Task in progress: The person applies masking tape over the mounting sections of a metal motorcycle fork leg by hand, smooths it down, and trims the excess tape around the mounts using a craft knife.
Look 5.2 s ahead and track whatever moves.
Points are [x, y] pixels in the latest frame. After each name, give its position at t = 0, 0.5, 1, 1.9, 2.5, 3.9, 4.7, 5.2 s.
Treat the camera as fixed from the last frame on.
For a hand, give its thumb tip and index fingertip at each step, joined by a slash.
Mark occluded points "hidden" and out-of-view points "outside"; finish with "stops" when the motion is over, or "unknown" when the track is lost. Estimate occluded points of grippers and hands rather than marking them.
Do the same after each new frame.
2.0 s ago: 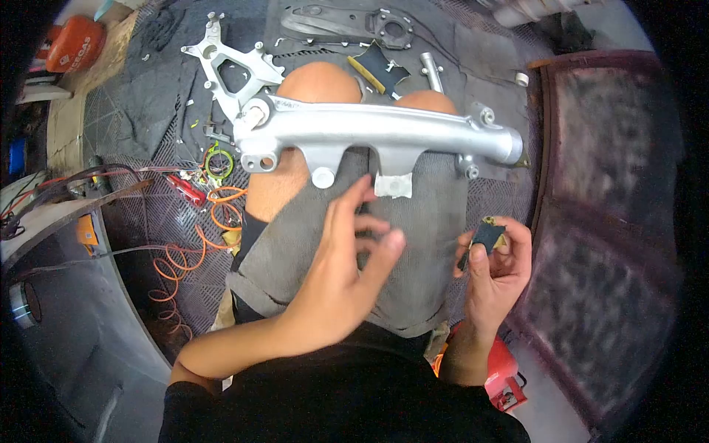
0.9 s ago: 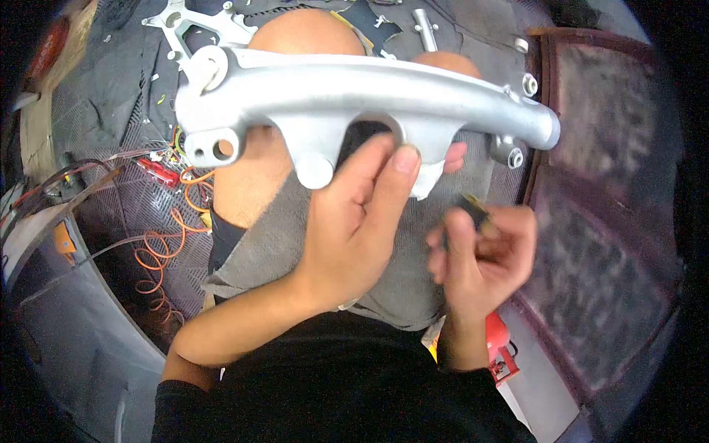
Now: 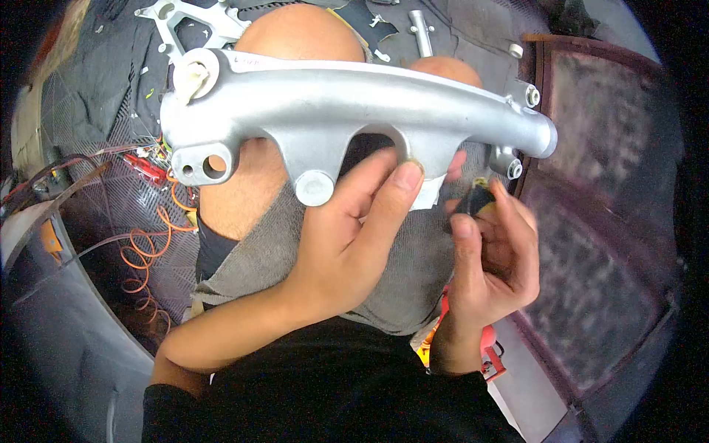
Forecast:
silver metal fork leg: [361, 99] [351, 97] [360, 99] [355, 104] [348, 102] [345, 93] [334, 94] [349, 98]
small folded black and yellow sandpaper piece: [475, 199] [446, 194] [440, 197] [447, 247] [440, 192] [430, 200] [436, 188] [490, 211]
left hand: [408, 166]/[444, 146] [410, 171]/[433, 152] [415, 183]/[438, 164] [409, 189]/[437, 166] [406, 177]/[431, 159] [357, 170]/[410, 171] [336, 187]/[399, 171] [382, 186]/[417, 164]
right hand: [443, 218]/[485, 187] [442, 211]/[460, 200] [438, 218]/[452, 210] [422, 259]/[452, 270] [412, 212]/[444, 222] [413, 204]/[425, 225] [420, 201]/[428, 229] [467, 219]/[491, 220]

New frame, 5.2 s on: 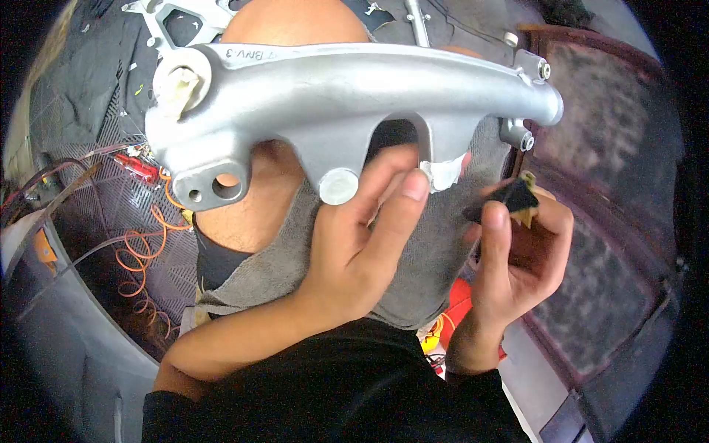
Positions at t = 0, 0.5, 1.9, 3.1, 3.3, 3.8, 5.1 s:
silver metal fork leg: [371, 84] [374, 84] [369, 81] [364, 88] [366, 86] [363, 83] [390, 92]
small folded black and yellow sandpaper piece: [510, 199] [448, 169] [458, 177] [443, 166] [470, 180] [464, 162] [456, 177]
left hand: [412, 175]/[436, 152] [429, 185]/[427, 154] [432, 183]/[427, 159] [420, 179]/[417, 154] [428, 180]/[423, 155] [421, 179]/[413, 154] [439, 190]/[431, 159]
right hand: [488, 207]/[511, 208] [468, 180]/[475, 163] [484, 160]/[490, 150] [471, 178]/[474, 166] [474, 174]/[478, 156] [478, 172]/[482, 155] [483, 190]/[483, 183]

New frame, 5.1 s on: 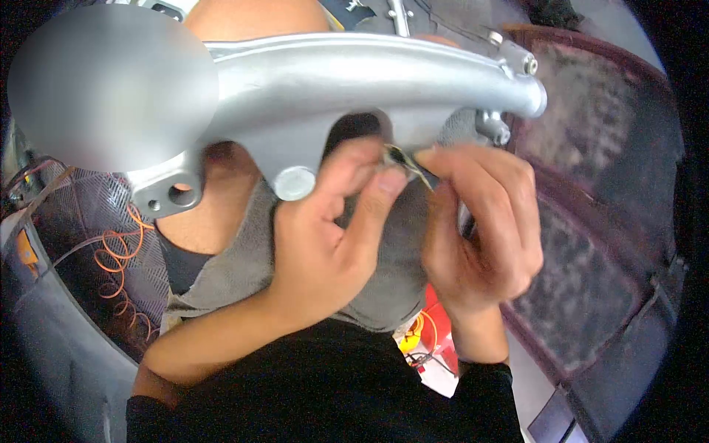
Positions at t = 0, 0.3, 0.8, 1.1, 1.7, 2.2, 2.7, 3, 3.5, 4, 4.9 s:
silver metal fork leg: [338, 76] [334, 69] [308, 67] [337, 57] [343, 58] [382, 75] [352, 68] [345, 39] [332, 48] [332, 49] [334, 54]
small folded black and yellow sandpaper piece: [410, 163] [415, 143] [380, 146] [406, 158] [480, 200] [375, 241] [379, 183] [436, 160] [455, 162] [447, 166] [432, 172]
left hand: [392, 180]/[386, 148] [395, 171]/[385, 143] [359, 169]/[359, 143] [382, 171]/[385, 141] [376, 173]/[373, 125] [366, 282]/[355, 225] [365, 197]/[374, 166] [395, 173]/[429, 153] [390, 166]/[433, 157] [397, 149]/[445, 140] [381, 183]/[417, 174]
right hand: [443, 178]/[439, 167] [455, 164]/[453, 150] [424, 179]/[420, 168] [440, 176]/[451, 165] [462, 209]/[496, 203] [377, 280]/[401, 241] [546, 117]/[546, 92] [540, 84]/[530, 87] [524, 75]/[516, 71] [523, 77]/[514, 73] [537, 86]/[527, 88]

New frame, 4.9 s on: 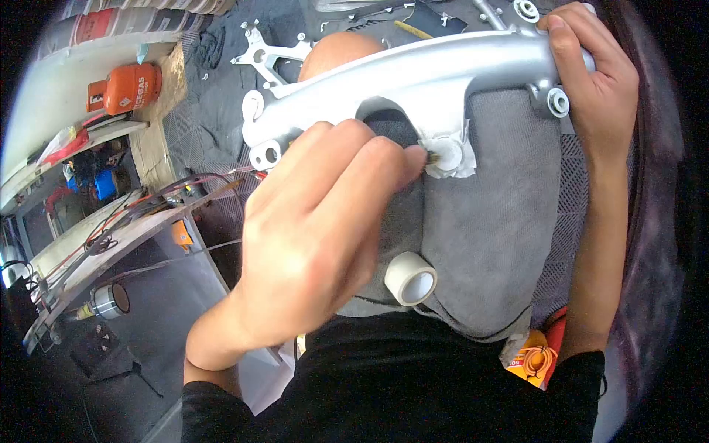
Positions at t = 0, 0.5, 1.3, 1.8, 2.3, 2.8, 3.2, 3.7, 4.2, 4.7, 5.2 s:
silver metal fork leg: [390, 75] [392, 66] [394, 63] [394, 71] [389, 71] [387, 74] [390, 72] [395, 74] [395, 82] [385, 90] [390, 84]
small folded black and yellow sandpaper piece: [429, 158] hidden hidden hidden hidden [427, 129] [439, 137] [449, 207] [453, 257] hidden hidden
left hand: [381, 175]/[400, 162] [418, 132]/[425, 131] [400, 138]/[432, 125] [419, 170]/[450, 147] [370, 161]/[416, 144] [380, 159]/[424, 139] [381, 172]/[430, 147] [415, 183]/[459, 159] [409, 302]/[434, 267] [399, 263]/[411, 253] [412, 141]/[445, 114]

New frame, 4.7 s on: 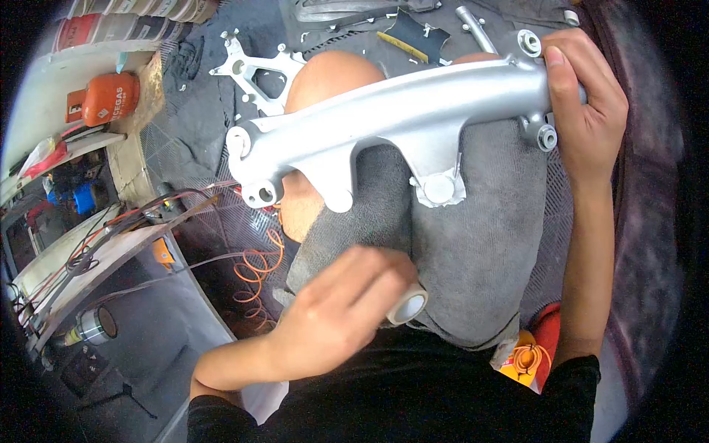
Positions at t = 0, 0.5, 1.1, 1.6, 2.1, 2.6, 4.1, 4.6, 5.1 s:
silver metal fork leg: [377, 113] [381, 107] [384, 106] [382, 105] [385, 98] hidden [401, 116] stops
small folded black and yellow sandpaper piece: hidden hidden hidden hidden [432, 168] hidden [410, 246] [393, 232] [410, 281]
torn scrap of white masking tape: hidden hidden hidden hidden hidden hidden [447, 196] [434, 199] [463, 218]
left hand: [396, 288]/[408, 280] [413, 176]/[450, 153] [404, 193]/[440, 174] [389, 213]/[432, 187] [382, 195]/[422, 175] [394, 217]/[429, 188] [406, 206]/[403, 182] [409, 207]/[403, 197] [450, 253]/[451, 235]

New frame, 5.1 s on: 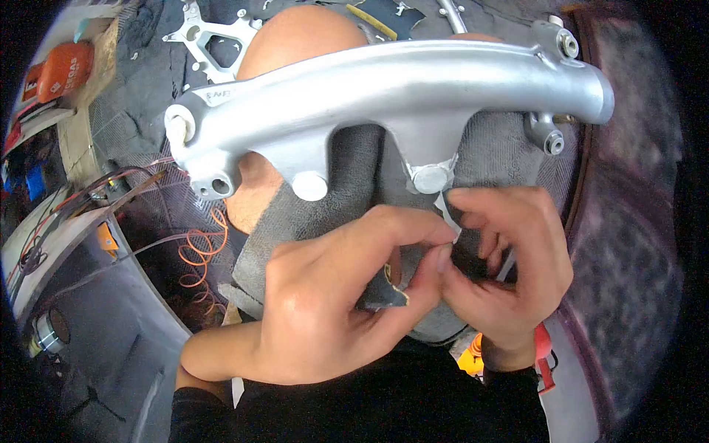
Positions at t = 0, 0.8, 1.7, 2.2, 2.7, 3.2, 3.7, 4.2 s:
small folded black and yellow sandpaper piece: [384, 290] [384, 226] [390, 223] [385, 221] [384, 228] [365, 328] [363, 312] [363, 260]
torn scrap of white masking tape: [448, 216] [496, 183] [473, 206] [478, 173] [504, 156] hidden hidden hidden
left hand: [432, 257]/[436, 237] [408, 194]/[391, 174] [413, 200]/[393, 176] [409, 200]/[394, 177] [402, 204]/[386, 181] [421, 281]/[376, 272] [368, 282]/[362, 269] [369, 208]/[372, 193]
right hand: [452, 235]/[462, 204] [496, 188]/[504, 178] [457, 192]/[461, 185] [477, 182]/[489, 174] [509, 175]/[526, 162] [422, 283]/[435, 265] [442, 235]/[453, 211] [453, 183]/[475, 179]

